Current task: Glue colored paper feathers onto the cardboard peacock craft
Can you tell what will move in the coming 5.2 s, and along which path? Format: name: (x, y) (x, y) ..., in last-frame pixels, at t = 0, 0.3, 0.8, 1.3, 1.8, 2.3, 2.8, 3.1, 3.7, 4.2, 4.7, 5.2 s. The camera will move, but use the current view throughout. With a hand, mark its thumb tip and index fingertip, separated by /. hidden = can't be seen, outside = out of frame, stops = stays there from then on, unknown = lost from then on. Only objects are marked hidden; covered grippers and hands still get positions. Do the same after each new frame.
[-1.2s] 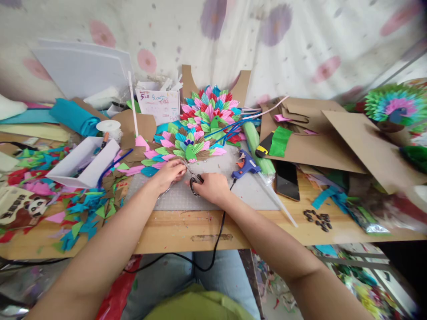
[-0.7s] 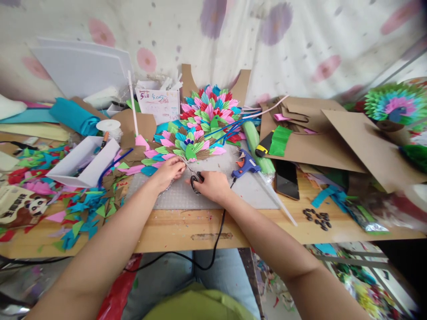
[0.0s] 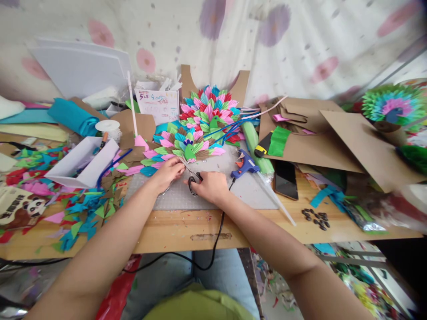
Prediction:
black-handled scissors: (193, 177) (193, 177) (200, 166) (199, 170) (197, 173) (196, 173) (196, 173) (194, 176) (193, 177) (204, 163) (214, 155) (200, 167)
silver rhinestone strand: (170, 185) (171, 185) (172, 180) (175, 178) (172, 182) (172, 182) (172, 182) (171, 182) (171, 184) (170, 180) (182, 159) (182, 155)
left hand: (186, 167)/(182, 169) (186, 166)/(182, 168) (186, 161)/(184, 161) (187, 160)/(184, 159) (186, 163)/(184, 163) (188, 164)/(184, 165) (187, 164)/(183, 167) (186, 165)/(182, 167) (186, 166)/(182, 169) (186, 159)/(183, 161) (186, 158)/(183, 157) (183, 156)/(180, 156)
right hand: (186, 180)/(200, 183) (186, 180)/(200, 184) (194, 172)/(205, 176) (193, 176)/(204, 179) (191, 180)/(203, 181) (191, 177)/(203, 182) (190, 178)/(202, 183) (188, 179)/(201, 184) (185, 178)/(198, 186) (196, 169)/(207, 175) (208, 157)/(215, 166) (195, 174)/(205, 175)

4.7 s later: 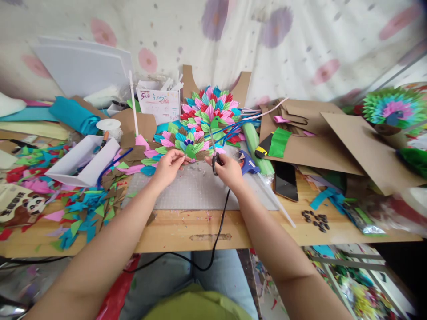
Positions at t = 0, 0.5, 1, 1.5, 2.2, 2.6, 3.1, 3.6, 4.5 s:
black-handled scissors: (215, 156) (200, 167) (199, 169) (198, 172) (194, 175) (193, 177) (193, 177) (192, 177) (207, 161)
silver rhinestone strand: (182, 159) (182, 154) (184, 159) (173, 181) (165, 192) (165, 192) (164, 193) (165, 192) (165, 187)
left hand: (186, 158)/(184, 157) (184, 156)/(181, 156) (189, 162)/(188, 163) (187, 162)/(184, 166) (187, 164)/(180, 169) (187, 166)/(179, 168) (187, 166)/(180, 166) (185, 167)/(180, 167) (183, 153)/(182, 157)
right hand: (208, 158)/(215, 167) (195, 174)/(205, 175) (193, 177)/(204, 178) (193, 176)/(204, 180) (189, 178)/(201, 183) (187, 179)/(199, 185) (186, 179)/(200, 186) (186, 179)/(200, 184) (199, 168)/(208, 171)

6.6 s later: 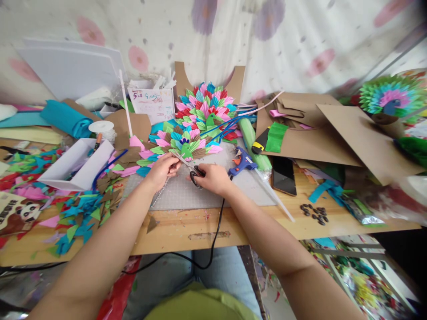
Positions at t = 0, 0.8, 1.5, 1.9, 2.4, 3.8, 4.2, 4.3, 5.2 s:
black-handled scissors: (193, 170) (192, 171) (190, 175) (189, 175) (187, 177) (214, 148) (216, 147) stops
silver rhinestone strand: (161, 189) (162, 191) (160, 192) (159, 193) (157, 194) (153, 129) (163, 137) (167, 140) (186, 156)
left hand: (181, 160)/(177, 163) (180, 162)/(174, 164) (183, 166)/(173, 171) (182, 167)/(171, 174) (181, 169)/(169, 173) (162, 137)/(157, 137) (165, 138)/(159, 137) (165, 136)/(161, 137) (190, 157)/(190, 159)
right hand: (189, 175)/(200, 179) (187, 177)/(200, 179) (183, 179)/(196, 182) (182, 179)/(196, 184) (181, 181)/(194, 188) (206, 155)/(211, 158) (208, 153)/(213, 157) (209, 153)/(214, 157) (215, 154)/(217, 157)

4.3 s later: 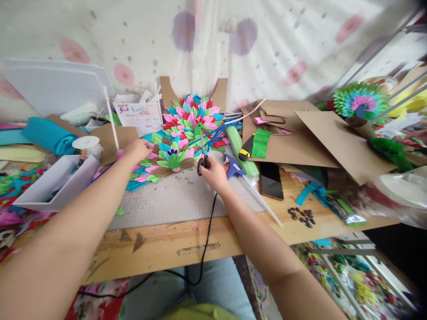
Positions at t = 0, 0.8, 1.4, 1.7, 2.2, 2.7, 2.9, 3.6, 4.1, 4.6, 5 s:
black-handled scissors: (203, 157) (206, 159) (198, 163) (195, 167) (185, 177) (183, 181) (183, 182) (181, 185) (179, 187) stops
silver rhinestone strand: (154, 153) (173, 168) (151, 203) (152, 203) stops
left hand: (153, 148)/(149, 149) (178, 169)/(178, 170) (170, 165)/(172, 166) (170, 171)/(167, 174) (168, 170)/(165, 173) (168, 172)/(165, 175) (168, 172)/(163, 175) (168, 177)/(160, 181) (169, 178)/(166, 179) stops
right hand: (197, 163)/(202, 167) (202, 164)/(205, 167) (195, 166)/(197, 163) (193, 173)/(195, 171) (180, 187)/(189, 184) (178, 187)/(190, 187) (179, 187)/(190, 188) (176, 190)/(189, 193) (172, 189)/(187, 197) (171, 190)/(185, 197) (172, 190)/(183, 198)

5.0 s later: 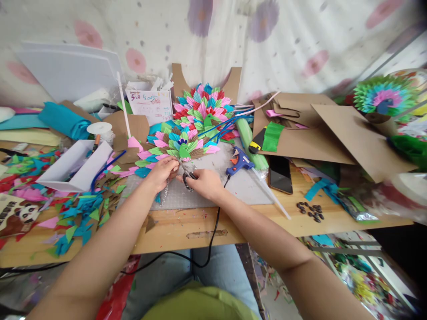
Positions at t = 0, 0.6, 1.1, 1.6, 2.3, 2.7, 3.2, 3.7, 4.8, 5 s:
black-handled scissors: (187, 174) (193, 167) (194, 168) (191, 172) (191, 172) (188, 174) (186, 176) (190, 170) stops
right hand: (182, 177)/(193, 186) (188, 171)/(199, 179) (188, 173)/(199, 175) (186, 176)/(198, 178) (184, 176)/(195, 179) (182, 177)/(194, 181) (180, 178)/(192, 185) (182, 174)/(195, 183) (186, 176)/(198, 175) (184, 177)/(197, 178)

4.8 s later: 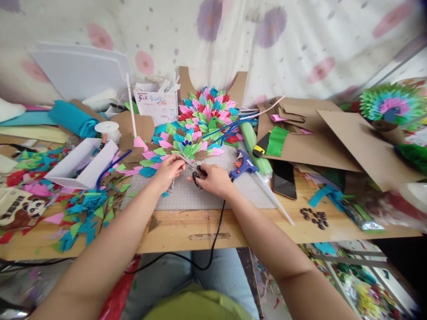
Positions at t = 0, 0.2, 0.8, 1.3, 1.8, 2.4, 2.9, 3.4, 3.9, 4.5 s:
black-handled scissors: (197, 170) (196, 173) (194, 176) (191, 177) (197, 171) (201, 165) (199, 168) (197, 172) (192, 175) (191, 176)
left hand: (187, 162)/(184, 164) (187, 164)/(183, 167) (186, 167)/(176, 172) (185, 167)/(176, 171) (186, 161)/(184, 162) (186, 160)/(184, 156) (188, 160)/(185, 161) (186, 163)/(181, 165) (185, 166)/(180, 169) (184, 167)/(179, 169)
right hand: (190, 177)/(201, 177) (188, 178)/(200, 179) (187, 180)/(199, 182) (184, 180)/(198, 186) (190, 174)/(200, 182) (194, 172)/(205, 175) (196, 174)/(205, 177) (191, 178)/(202, 180) (185, 178)/(197, 185) (185, 178)/(196, 186)

